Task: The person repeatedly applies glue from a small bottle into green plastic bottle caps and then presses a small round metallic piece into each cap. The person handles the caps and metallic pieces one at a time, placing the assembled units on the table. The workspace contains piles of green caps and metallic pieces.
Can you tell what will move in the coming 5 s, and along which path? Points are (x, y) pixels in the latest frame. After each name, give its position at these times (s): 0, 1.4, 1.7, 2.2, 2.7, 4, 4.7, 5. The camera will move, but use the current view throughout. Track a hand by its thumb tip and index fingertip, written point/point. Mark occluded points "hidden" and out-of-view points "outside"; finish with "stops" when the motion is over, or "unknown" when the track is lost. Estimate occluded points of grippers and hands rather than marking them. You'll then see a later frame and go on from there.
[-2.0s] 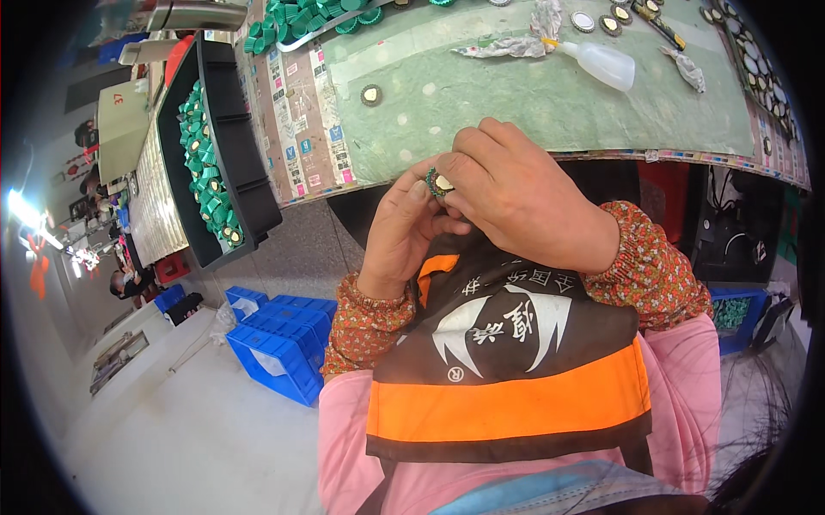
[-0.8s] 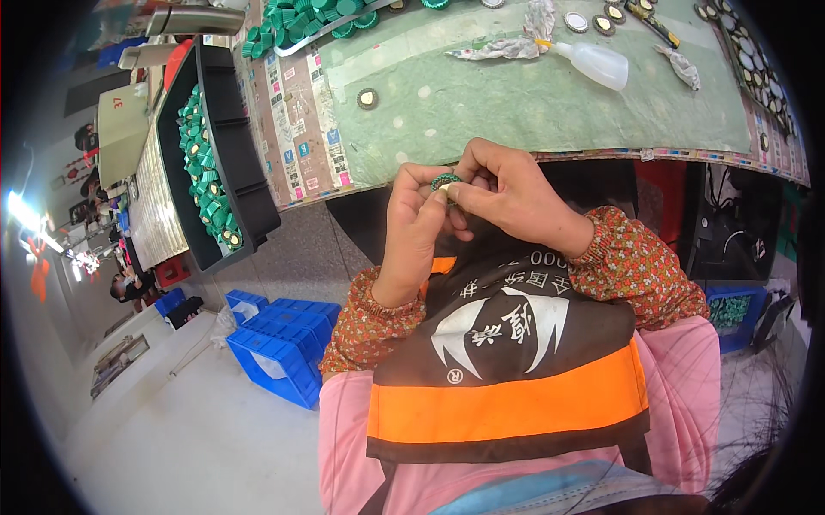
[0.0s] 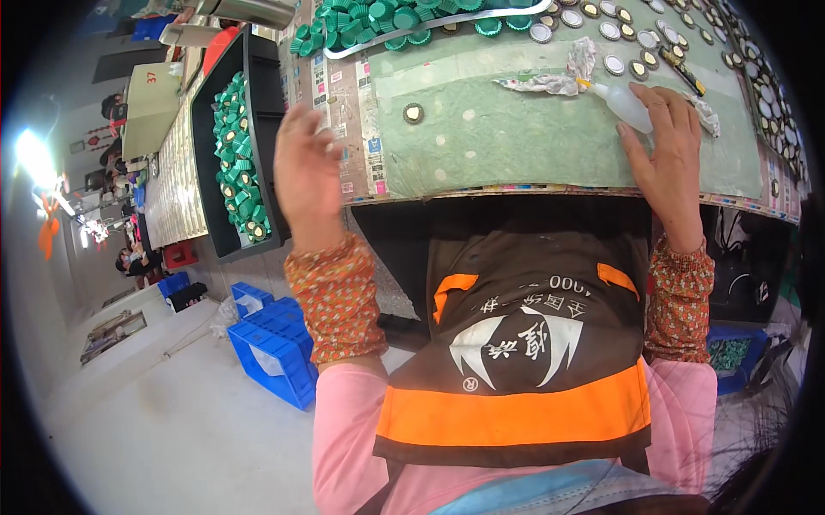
small glue bottle with yellow nozzle: (628, 107) (535, 157) (539, 166) (554, 230) (546, 231) (626, 126) (609, 104) (627, 119)
green plastic cap: hidden (507, 191) (485, 184) (475, 183) (481, 189) (451, 186) (396, 169) (365, 171)
left hand: (295, 130)/(303, 107) (490, 192)/(503, 169) (460, 181)/(491, 162) (452, 184)/(483, 159) (462, 192)/(488, 167) (453, 202)/(439, 173) (391, 185)/(388, 147) (357, 187)/(356, 149)
right hand: (635, 123)/(639, 86) (515, 182)/(524, 152) (523, 189)/(531, 151) (535, 238)/(543, 207) (528, 235)/(538, 212) (618, 126)/(622, 108) (587, 105)/(598, 85) (431, 119)/(424, 109)

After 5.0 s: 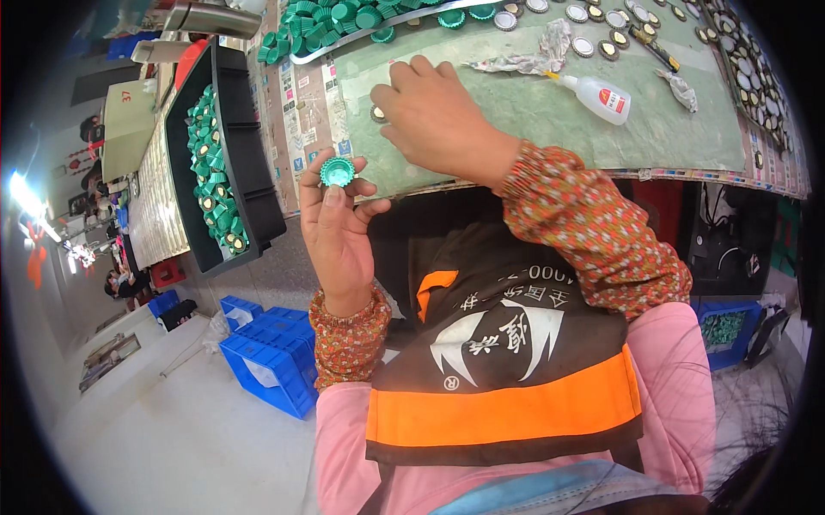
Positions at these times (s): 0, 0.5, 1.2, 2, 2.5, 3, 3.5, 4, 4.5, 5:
green plastic cap: (336, 173) (395, 181) (433, 198) (441, 203) (449, 194) (449, 196) (230, 198) hidden hidden hidden
round dark and gold metallic piece: (379, 113) (423, 148) (447, 197) (446, 204) (449, 202) (450, 201) (232, 200) hidden hidden hidden
left hand: (330, 189)/(327, 151) (375, 191)/(400, 160) (414, 196)/(444, 171) (430, 198)/(453, 174) (442, 201)/(445, 187) (450, 201)/(449, 185) (229, 201)/(225, 188) (218, 189)/(204, 177) outside outside
right hand: (401, 115)/(393, 106) (445, 162)/(436, 136) (470, 213)/(449, 180) (466, 219)/(457, 194) (470, 208)/(476, 189) (463, 202)/(470, 197) (596, 109)/(586, 102) (655, 91)/(651, 85) (652, 97)/(649, 92) (646, 104)/(644, 99)

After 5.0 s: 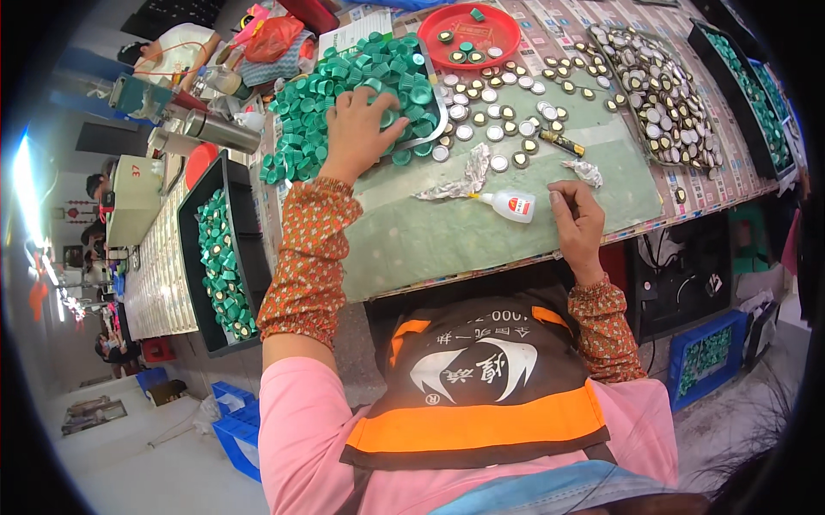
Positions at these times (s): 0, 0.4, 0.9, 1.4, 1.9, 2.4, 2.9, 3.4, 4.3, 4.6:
small glue bottle with yellow nozzle: (512, 205) (512, 205) (512, 205) (515, 202) (581, 144) (630, 135) (621, 137) (617, 135) (561, 130) (548, 124)
long crumpled white rag: (463, 182) (463, 182) (463, 182) (469, 179) (536, 207) (578, 185) stops
yellow and black utility knife: (561, 142) (561, 142) (561, 142) (561, 142) (565, 125) (618, 108) (608, 112) (603, 112) (548, 110) (534, 106)
handful of green plastic caps: (367, 112) (353, 158) (343, 189) (340, 194) stops
bunch of round metallic pieces: (489, 113) (489, 113) (489, 113) (489, 113) (489, 113) (524, 100) (475, 141) (463, 164) (447, 184) (435, 204)
left hand: (403, 123)/(394, 106) (378, 165)/(377, 153) (362, 198)/(360, 181) (444, 194)/(446, 175) (513, 226)/(516, 208) (582, 97)/(584, 75) (519, 131)/(526, 121) (505, 101)/(499, 80) (516, 177)/(526, 161) (440, 215)/(452, 202)
right hand: (555, 193)/(554, 190) (531, 125)/(533, 104) (479, 140)/(476, 111) (522, 215)/(511, 185) (574, 150)/(585, 131) (617, 127)/(632, 125) (608, 131)/(624, 126) (604, 129)/(619, 122) (558, 134)/(564, 118) (545, 129)/(554, 114)

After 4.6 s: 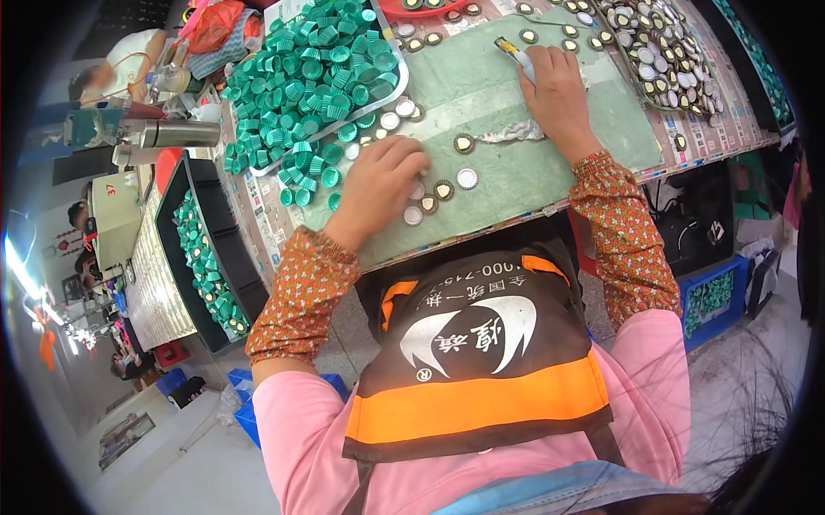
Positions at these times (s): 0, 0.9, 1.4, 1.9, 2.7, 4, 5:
small glue bottle with yellow nozzle: (526, 67) (528, 101) (543, 80) (500, 101) (469, 171) (426, 216) (440, 266)
green plastic cap: hidden hidden (300, 273) (300, 273) (300, 273) (405, 249) (379, 246)
yellow and black utility knife: (508, 49) (485, 83) (510, 64) stops
bunch of round metallic pieces: (407, 167) (375, 143) (370, 155) (364, 168) stops
left hand: (414, 178)/(426, 163) (401, 172)/(403, 160) (379, 213)/(374, 190) (364, 209)/(347, 181) (269, 252)/(266, 241) (409, 268)/(387, 233) (353, 258)/(374, 223)
right hand: (523, 72)/(531, 55) (512, 101)/(518, 82) (530, 80)/(538, 63) (489, 108)/(489, 88) (444, 188)/(442, 156) (397, 248)/(400, 218) (411, 282)/(402, 255)

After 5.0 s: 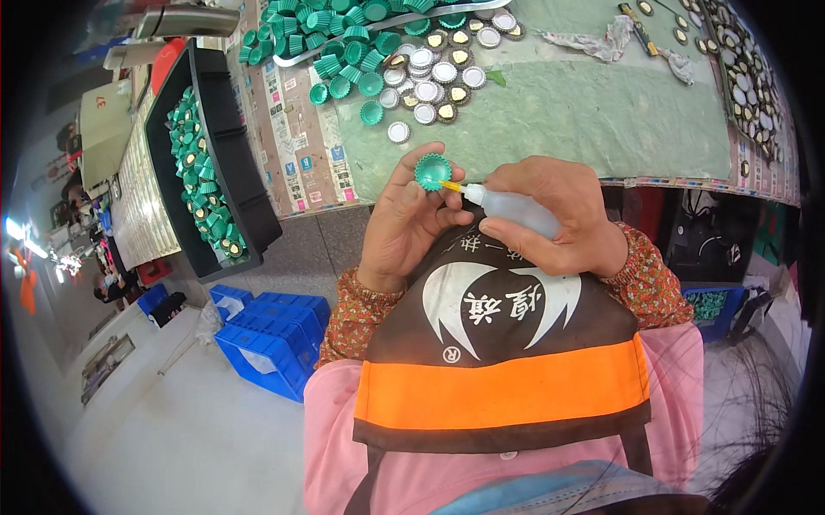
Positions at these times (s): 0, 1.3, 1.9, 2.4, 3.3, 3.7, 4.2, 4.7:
small glue bottle with yellow nozzle: (518, 212) (554, 161) (551, 165) (502, 195) (628, 92) (632, 83) (641, 89) (641, 89)
green plastic cap: (433, 171) (429, 179) (416, 176) (419, 182) (414, 170) (392, 159) (398, 157) (414, 166)
round dark and gold metallic piece: (458, 94) (458, 94) (458, 94) (458, 94) (458, 94) (458, 94) (456, 93) (482, 116)
left hand: (412, 181)/(436, 142) (406, 176)/(439, 169) (422, 191)/(408, 159) (433, 198)/(413, 164) (423, 188)/(403, 149) (397, 176)/(383, 140) (399, 177)/(388, 137) (404, 181)/(407, 147)
right hand: (492, 228)/(494, 192) (528, 168)/(536, 139) (525, 174)/(532, 146) (479, 209)/(489, 174) (614, 85)/(620, 70) (629, 75)/(638, 65) (465, 107)/(460, 85) (504, 125)/(508, 111)

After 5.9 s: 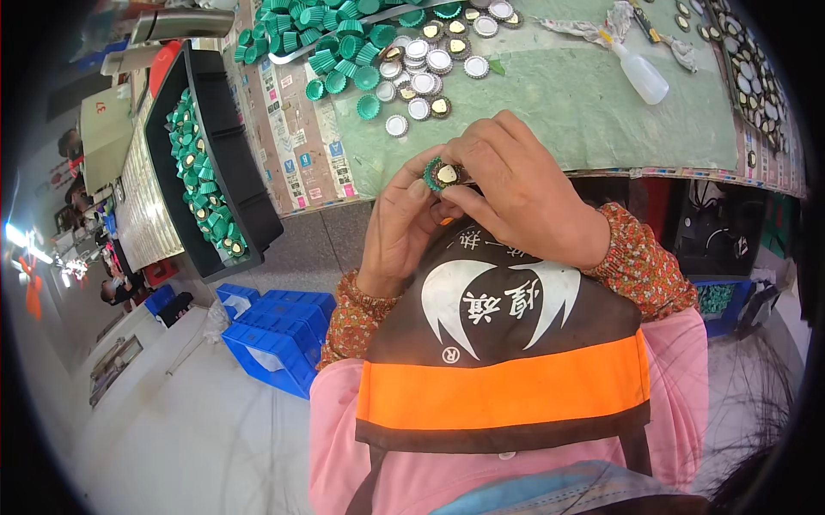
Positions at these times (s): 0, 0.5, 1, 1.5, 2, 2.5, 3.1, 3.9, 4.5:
small glue bottle with yellow nozzle: (643, 76) (643, 76) (643, 76) (643, 76) (643, 76) (632, 65) (528, 112) (519, 117) (530, 198)
green plastic cap: (436, 175) (443, 176) (442, 183) (453, 187) (361, 162) hidden hidden hidden hidden
round dark and gold metallic piece: (447, 174) (452, 179) (450, 187) (455, 193) (363, 164) hidden hidden hidden hidden
green plastic cap: (367, 108) (367, 108) (367, 108) (367, 108) (367, 108) (367, 108) (399, 123) (466, 159) (449, 151)
left hand: (420, 179)/(441, 148) (429, 182)/(446, 152) (442, 186)/(451, 163) (452, 193)/(450, 172) (359, 165)/(363, 144) (240, 176)/(242, 155) (401, 121)/(390, 110) (440, 156)/(468, 132) (430, 164)/(452, 126)
right hand: (462, 191)/(455, 159) (466, 197)/(460, 164) (461, 201)/(453, 169) (466, 199)/(474, 189) (529, 117)/(526, 111) (628, 69)/(630, 36) (506, 128)/(503, 79) (504, 132)/(503, 89) (509, 206)/(511, 175)

